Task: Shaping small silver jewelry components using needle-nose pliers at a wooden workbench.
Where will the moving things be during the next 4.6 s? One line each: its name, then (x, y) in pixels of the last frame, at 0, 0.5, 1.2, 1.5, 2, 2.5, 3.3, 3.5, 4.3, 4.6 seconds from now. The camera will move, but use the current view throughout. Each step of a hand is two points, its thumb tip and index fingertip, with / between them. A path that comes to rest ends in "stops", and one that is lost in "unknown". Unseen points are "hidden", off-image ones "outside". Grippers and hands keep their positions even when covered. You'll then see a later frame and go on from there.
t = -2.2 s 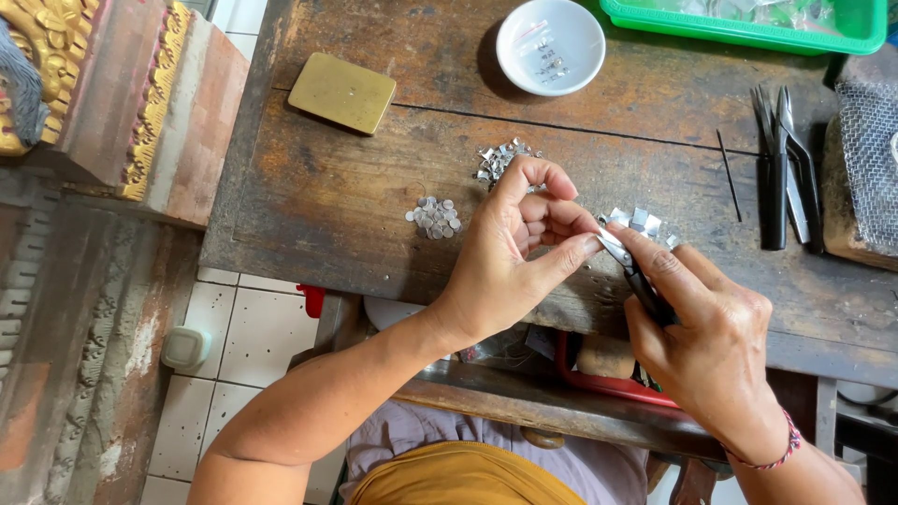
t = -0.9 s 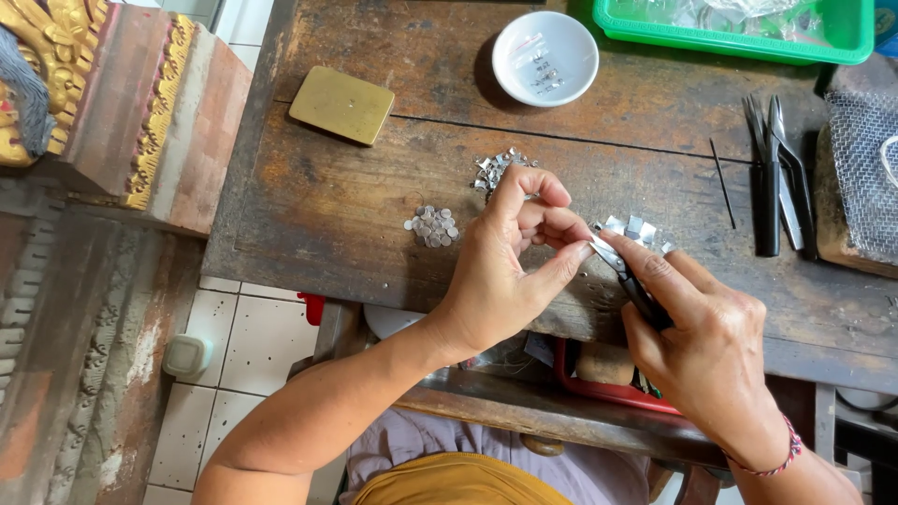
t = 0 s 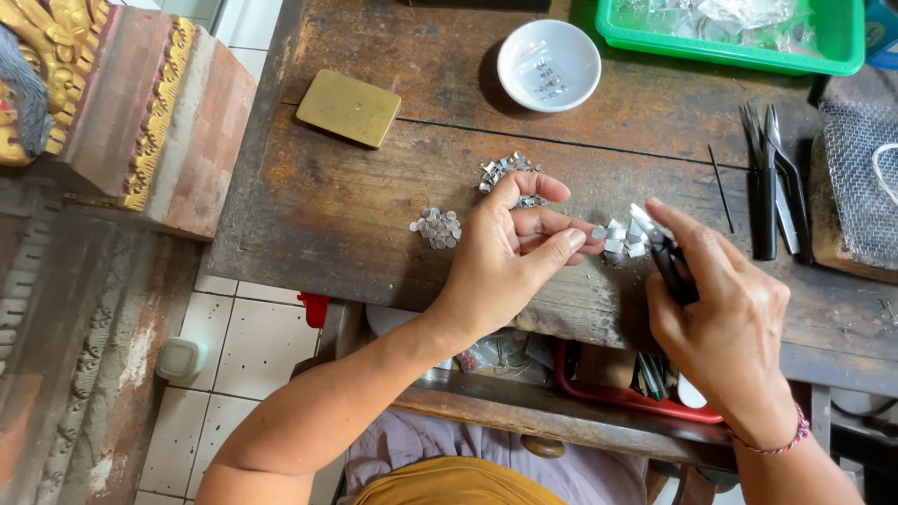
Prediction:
black-handled metal snips: (669, 264) (640, 274) (633, 277) (633, 281) (632, 284) (633, 283) (635, 286) (635, 287) (674, 241) (666, 246)
left hand: (578, 234)/(564, 206) (585, 235)/(587, 224) (593, 248)/(570, 216) (595, 250)/(565, 216) (593, 251)/(565, 219) (589, 249)/(563, 216) (594, 251)/(564, 218) (592, 252)/(567, 219) (581, 232)/(589, 216) (586, 240)/(587, 215)
right hand: (668, 278)/(653, 206) (656, 277)/(623, 225) (644, 286)/(616, 228) (643, 283)/(614, 230) (641, 294)/(616, 237) (646, 292)/(614, 235) (647, 301)/(616, 242) (649, 303)/(618, 241) (679, 263)/(665, 197) (674, 264)/(659, 199)

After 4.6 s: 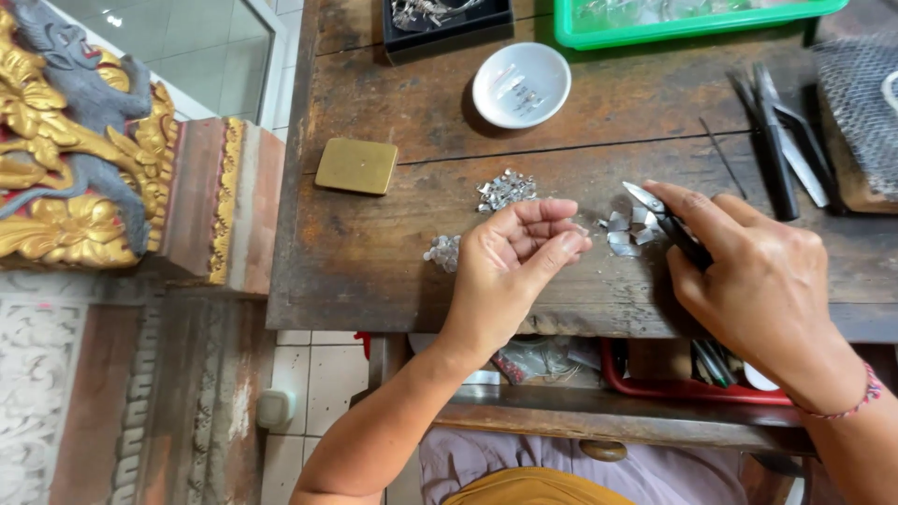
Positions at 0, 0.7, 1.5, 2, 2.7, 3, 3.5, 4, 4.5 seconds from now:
black-handled metal snips: (671, 226) (682, 268) (697, 220) (688, 147) (736, 155) (722, 167) (713, 174) (703, 177) (695, 186)
left hand: (573, 238)/(572, 214) (401, 232)/(413, 217) (448, 241)/(450, 221) (597, 404)/(650, 340) (636, 238)/(633, 227) (606, 249)/(607, 249) (613, 269)/(606, 268) (579, 271)/(583, 273) (564, 262)/(557, 253)
right hand: (685, 242)/(651, 181) (682, 293)/(648, 232) (695, 222)/(678, 170) (704, 134)/(696, 113) (758, 175)/(746, 124) (741, 190)/(725, 130) (726, 194)/(706, 136) (717, 194)/(700, 146) (716, 205)/(693, 156)

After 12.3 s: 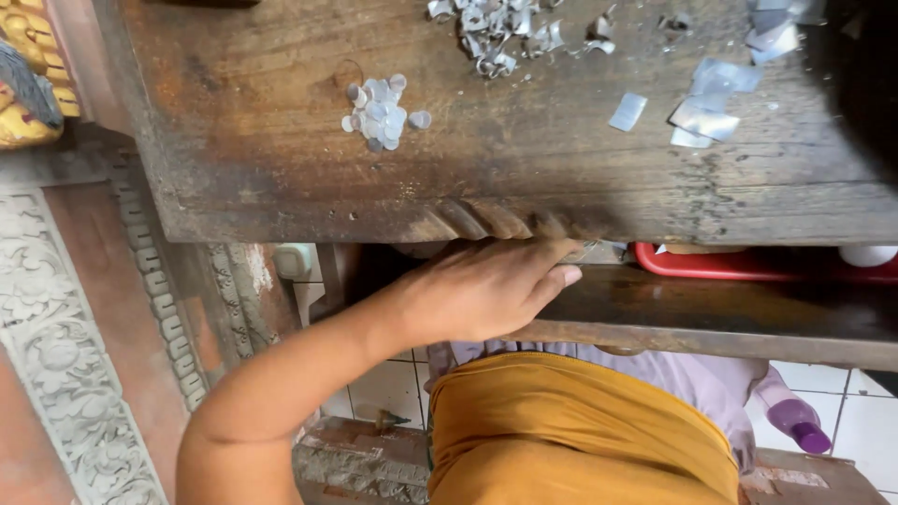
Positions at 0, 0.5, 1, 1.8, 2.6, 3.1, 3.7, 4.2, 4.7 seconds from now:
black-handled metal snips: hidden hidden (897, 7) outside outside outside (884, 134) outside (741, 201)
small square silver sheet piece: (627, 112) (627, 112) (627, 112) (638, 134) (756, 179) (735, 165) (734, 148) (731, 155) (684, 91)
left hand: (567, 276)/(567, 259) (565, 278)/(560, 296) (574, 292)/(553, 294) (610, 133)/(623, 113) (731, 150)/(731, 145) (698, 198)/(747, 141) (714, 177)/(679, 229) (716, 168)/(678, 193) (651, 131)/(628, 176)

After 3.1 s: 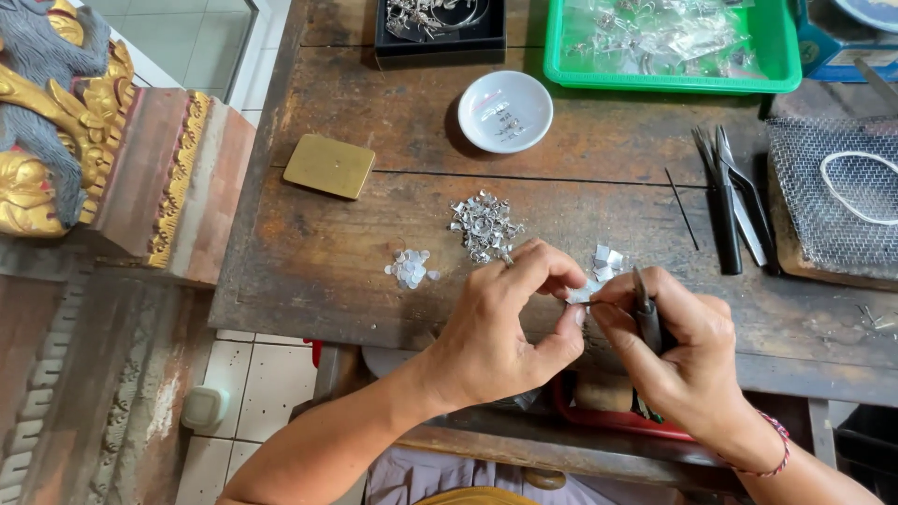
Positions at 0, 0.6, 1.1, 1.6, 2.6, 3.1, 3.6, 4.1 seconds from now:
black-handled metal snips: (647, 318) (636, 306) (635, 290) (592, 326) (603, 331) (620, 311) (613, 316) (610, 323)
small square silver sheet piece: (584, 304) (583, 299) (576, 291) (559, 267) (569, 281) (588, 261) (576, 266) (570, 270)
black box of silver jewelry: (441, 22) (441, 22) (441, 22) (441, 22) (441, 22) (458, 18) (405, 39) (407, 58)
left hand: (570, 309)/(580, 287) (574, 302)/(563, 317) (572, 295)/(561, 302) (551, 276)/(544, 293) (567, 291)/(557, 299) (433, 50)/(433, 41) (364, 54)/(376, 45) (384, 99)/(383, 80)
right hand: (608, 307)/(605, 312) (603, 305)/(603, 309) (596, 317)/(592, 303) (563, 358)/(551, 336) (573, 361)/(578, 361) (587, 343)/(593, 343) (582, 346)/(585, 346) (581, 346)/(583, 349)

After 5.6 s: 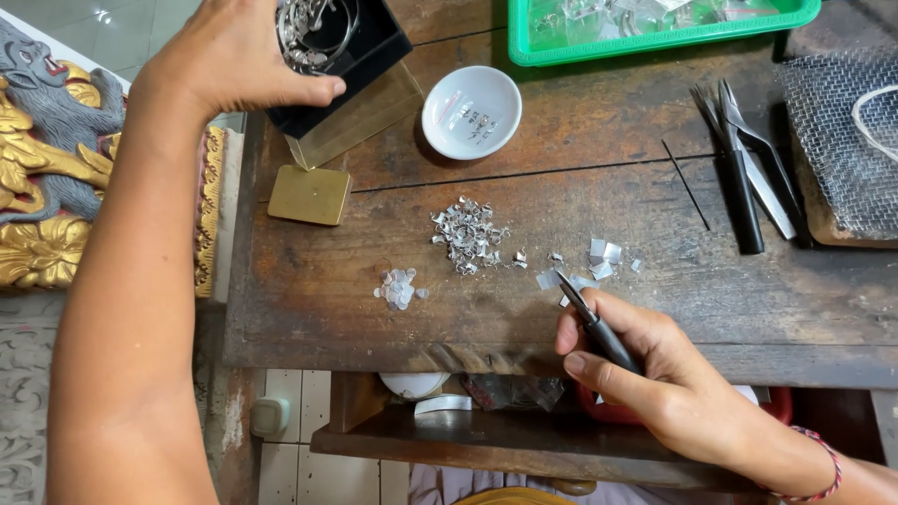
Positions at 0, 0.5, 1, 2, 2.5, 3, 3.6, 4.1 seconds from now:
black-handled metal snips: (599, 331) (602, 340) (607, 337) (599, 340) (602, 342) (610, 321) (598, 351) (583, 398)
small square silver sheet piece: (547, 279) (553, 292) (554, 290) (540, 296) (542, 297) (560, 267) (551, 310) (554, 348)
black box of silver jewelry: (334, 49) (387, 34) (434, 21) stops
clear plastic box lid: (358, 119) (358, 119) (358, 119) (450, 5) (451, 26) (432, 9) stops
right hand: (566, 359)/(570, 365) (569, 368)/(574, 378) (575, 364)/(579, 377) (571, 362)/(572, 376) (571, 361)/(575, 378) (578, 357)/(580, 354) (563, 382)/(572, 383) (545, 425)/(558, 423)

